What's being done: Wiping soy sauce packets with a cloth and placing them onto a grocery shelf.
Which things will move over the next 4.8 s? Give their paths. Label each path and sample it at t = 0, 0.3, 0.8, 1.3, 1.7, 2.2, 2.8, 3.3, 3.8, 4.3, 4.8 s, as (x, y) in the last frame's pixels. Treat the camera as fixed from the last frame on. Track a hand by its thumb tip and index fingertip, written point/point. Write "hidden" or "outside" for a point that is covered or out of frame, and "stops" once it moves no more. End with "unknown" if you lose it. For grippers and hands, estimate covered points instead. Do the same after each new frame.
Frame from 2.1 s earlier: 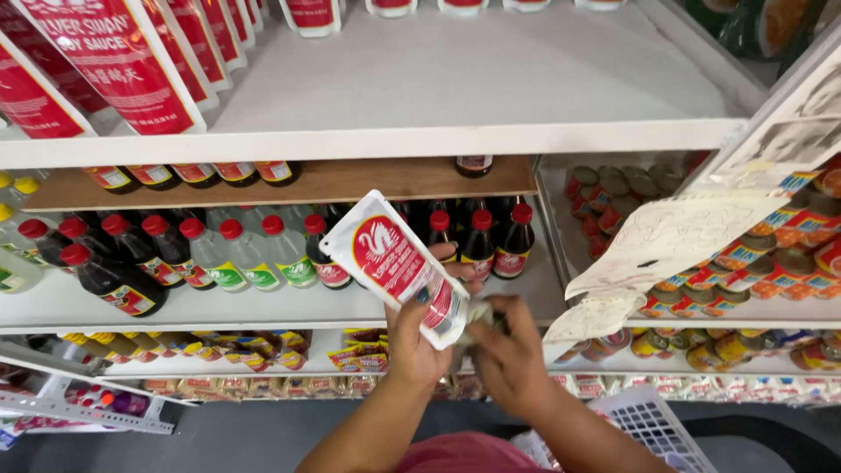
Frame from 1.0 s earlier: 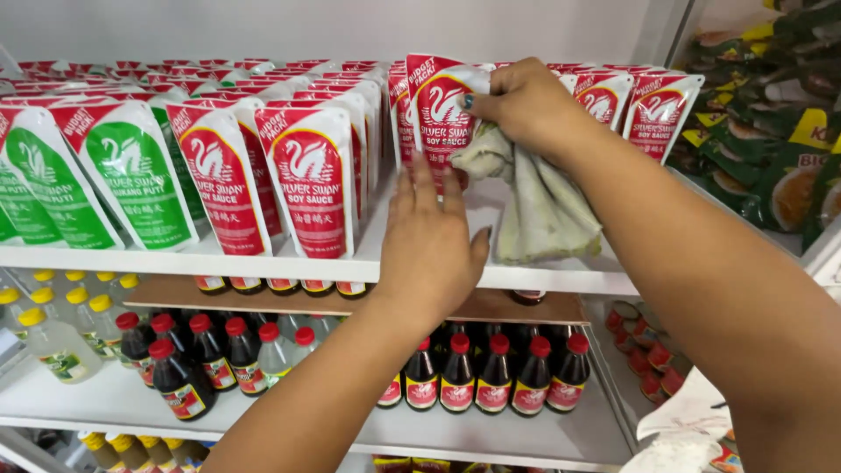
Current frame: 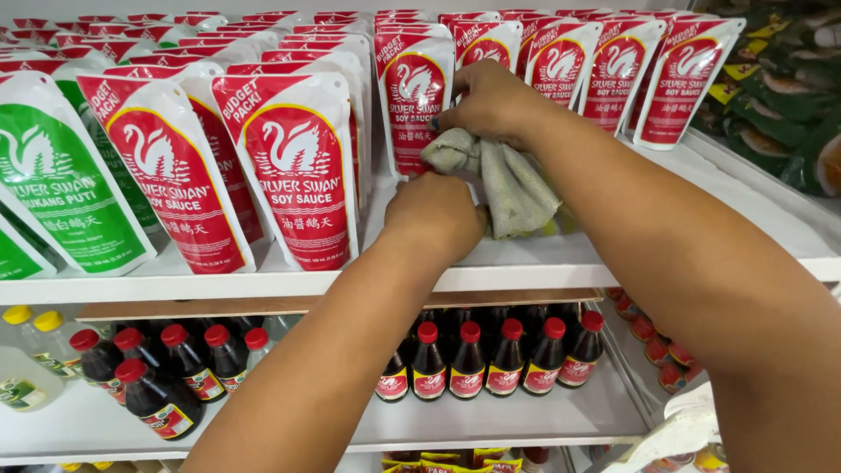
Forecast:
grey and yellow cloth: (499, 177) (560, 184) outside outside outside outside outside outside outside outside outside
left hand: (479, 211)/(450, 212) (482, 201)/(451, 191) outside outside outside outside outside outside outside outside outside
right hand: (446, 129)/(440, 110) (512, 103)/(513, 102) outside/(700, 452) outside outside outside outside outside outside outside outside

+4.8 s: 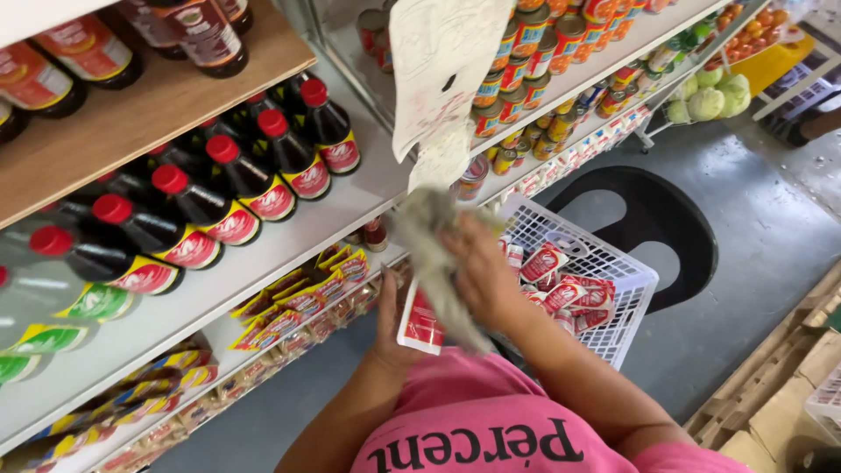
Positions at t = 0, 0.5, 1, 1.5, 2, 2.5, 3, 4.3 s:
grey and yellow cloth: (434, 263) (401, 280) (402, 289) (454, 330) (461, 272) (389, 279) (384, 265) (339, 355)
red and white soy sauce pouch: (422, 315) (392, 327) (396, 337) (423, 251) (430, 276) (377, 225) hidden (286, 372)
left hand: (382, 271)/(426, 256) (349, 280)/(391, 253) (372, 302)/(393, 244) (452, 289)/(443, 236) (428, 298)/(428, 265) (358, 254)/(406, 223) (387, 261)/(424, 242) (243, 338)/(170, 314)
right hand: (460, 273)/(440, 233) (405, 295)/(393, 233) (407, 306)/(399, 237) (451, 277)/(438, 255) (454, 233)/(463, 219) (396, 346)/(369, 292) (401, 291)/(376, 233) (335, 368)/(279, 302)

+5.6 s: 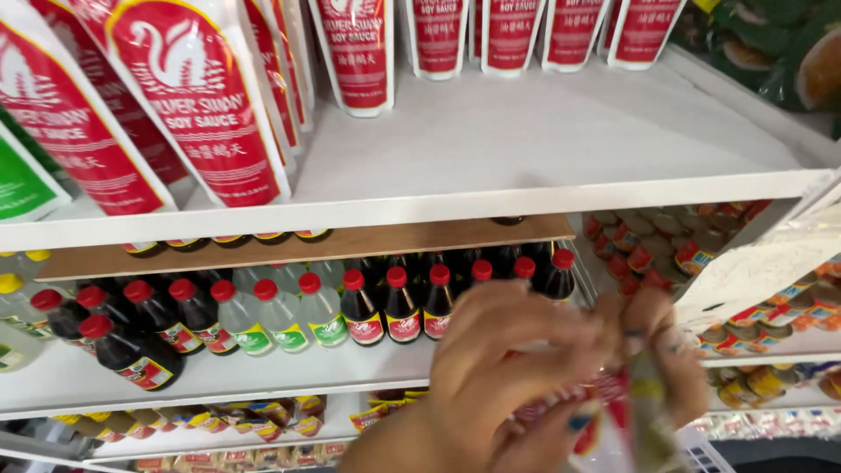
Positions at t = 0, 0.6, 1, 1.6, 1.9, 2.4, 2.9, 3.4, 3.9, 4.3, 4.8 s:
grey and yellow cloth: (649, 414) (643, 209) (479, 84) (476, 146) (475, 147) (714, 215) outside outside outside outside outside
red and white soy sauce pouch: (578, 414) (456, 77) outside (341, 28) (347, 26) (384, 44) hidden hidden hidden hidden hidden
left hand: (596, 397)/(590, 358) (456, 190)/(354, 4) (380, 46)/outside (411, 142)/(397, 108) (417, 143)/(399, 104) (664, 307)/(694, 228) outside outside outside outside (664, 453)/outside
right hand: (663, 340)/(638, 350) (550, 125)/(520, 21) outside (380, 64)/(380, 64) (388, 67)/(395, 71) (749, 297)/outside outside outside outside outside outside

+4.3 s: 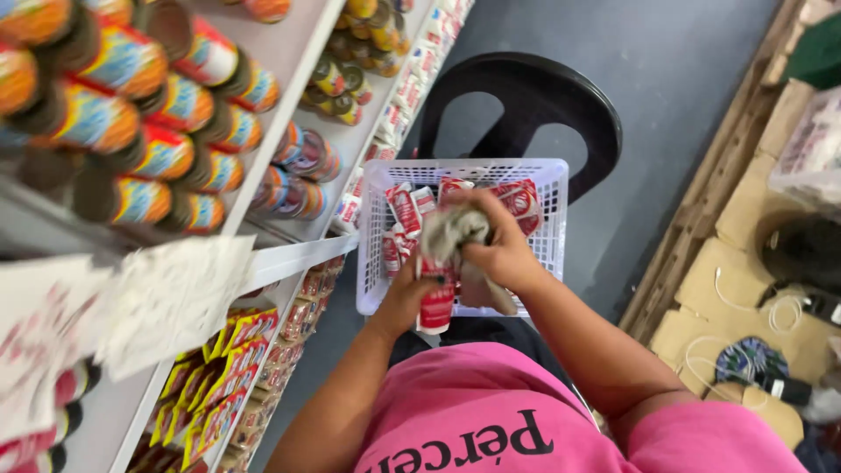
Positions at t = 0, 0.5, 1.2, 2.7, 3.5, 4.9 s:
grey and yellow cloth: (460, 247) (295, 368) outside (193, 469) outside outside
red and white soy sauce pouch: (435, 289) (336, 373) outside outside outside outside
left hand: (441, 285)/(436, 243) (299, 323)/(348, 310) (204, 409)/(245, 368) (207, 467)/(162, 408) outside/(115, 441) outside
right hand: (462, 254)/(441, 195) (332, 393)/(294, 375) outside/(162, 444) (145, 455)/(148, 422) outside outside

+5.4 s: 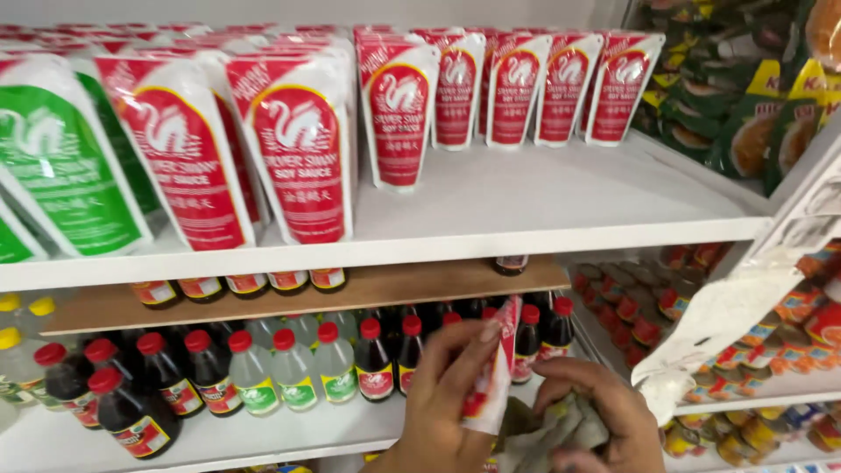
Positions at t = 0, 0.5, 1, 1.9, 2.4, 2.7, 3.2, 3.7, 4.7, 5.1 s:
grey and yellow cloth: (552, 434) (532, 235) (497, 212) (504, 238) outside outside outside outside outside outside
red and white soy sauce pouch: (493, 368) (449, 105) (407, 120) (427, 110) hidden hidden hidden hidden hidden hidden
red and white soy sauce pouch: hidden hidden hidden hidden outside outside outside outside outside (582, 453)
left hand: (504, 380)/(497, 333) (465, 196)/(438, 85) (439, 218)/(417, 214) (521, 308)/(512, 273) outside outside outside outside (627, 440)/outside (544, 418)/outside
right hand: (545, 459)/(541, 369) (490, 131)/(472, 120) (432, 151)/(431, 131) (525, 231)/(532, 176) outside outside outside outside outside outside

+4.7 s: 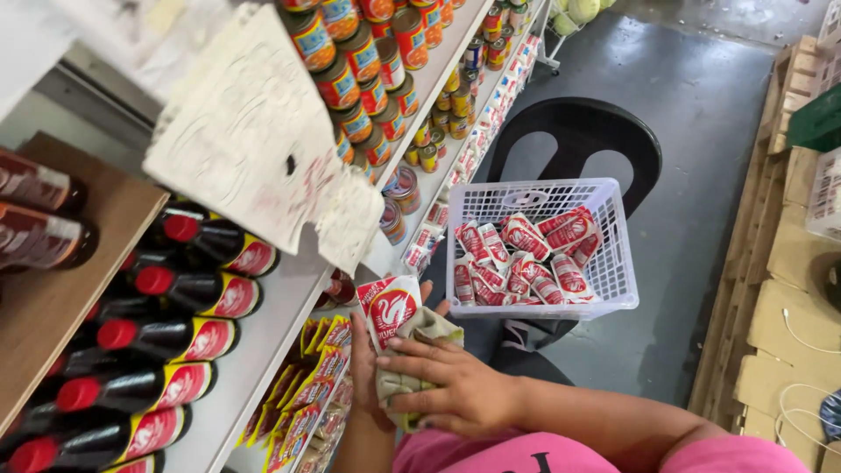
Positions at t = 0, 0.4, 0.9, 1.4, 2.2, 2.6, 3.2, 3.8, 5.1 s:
grey and yellow cloth: (414, 368) (344, 436) outside (311, 428) (342, 373) (252, 433) (280, 450) outside outside
red and white soy sauce pouch: (392, 318) (324, 368) (276, 395) (302, 431) (317, 403) (304, 395) (288, 385) (230, 388) outside
left hand: (351, 311)/(424, 289) (288, 361)/(378, 346) (240, 416)/(305, 379) (268, 414)/(317, 373) (335, 410)/(287, 337) (287, 393)/(310, 347) (251, 412)/(314, 361) (215, 425)/(259, 371) outside
right hand: (422, 424)/(392, 403) outside outside/(265, 468) (291, 436)/(278, 406) (319, 362)/(328, 299) outside/(217, 438) outside/(269, 470) outside outside

